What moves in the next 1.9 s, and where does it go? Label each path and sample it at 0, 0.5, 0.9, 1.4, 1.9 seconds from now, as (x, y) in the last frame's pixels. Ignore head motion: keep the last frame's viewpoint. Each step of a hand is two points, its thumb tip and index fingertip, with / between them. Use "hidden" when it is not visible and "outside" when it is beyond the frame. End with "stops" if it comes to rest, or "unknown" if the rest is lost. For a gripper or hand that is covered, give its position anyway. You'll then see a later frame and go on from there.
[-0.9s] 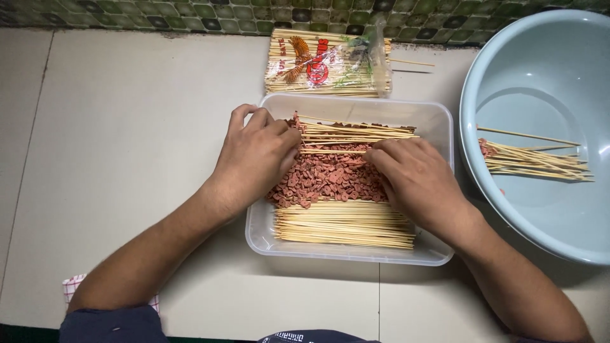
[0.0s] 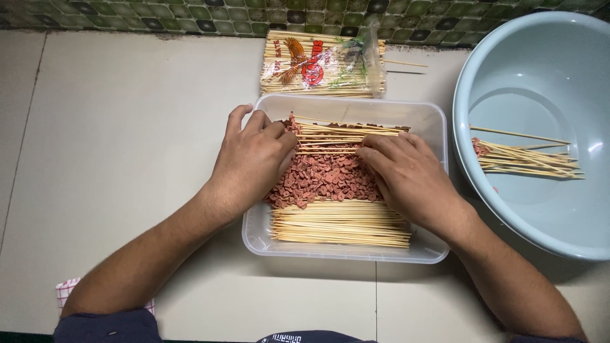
left hand: (288, 148)/(286, 146) (335, 204)/(329, 197) (327, 213)/(326, 203) (318, 213)/(318, 205) (316, 210)/(316, 204)
right hand: (375, 169)/(358, 155) (365, 198)/(358, 192) (354, 212)/(357, 213) (352, 214)/(357, 210) (359, 209)/(358, 209)

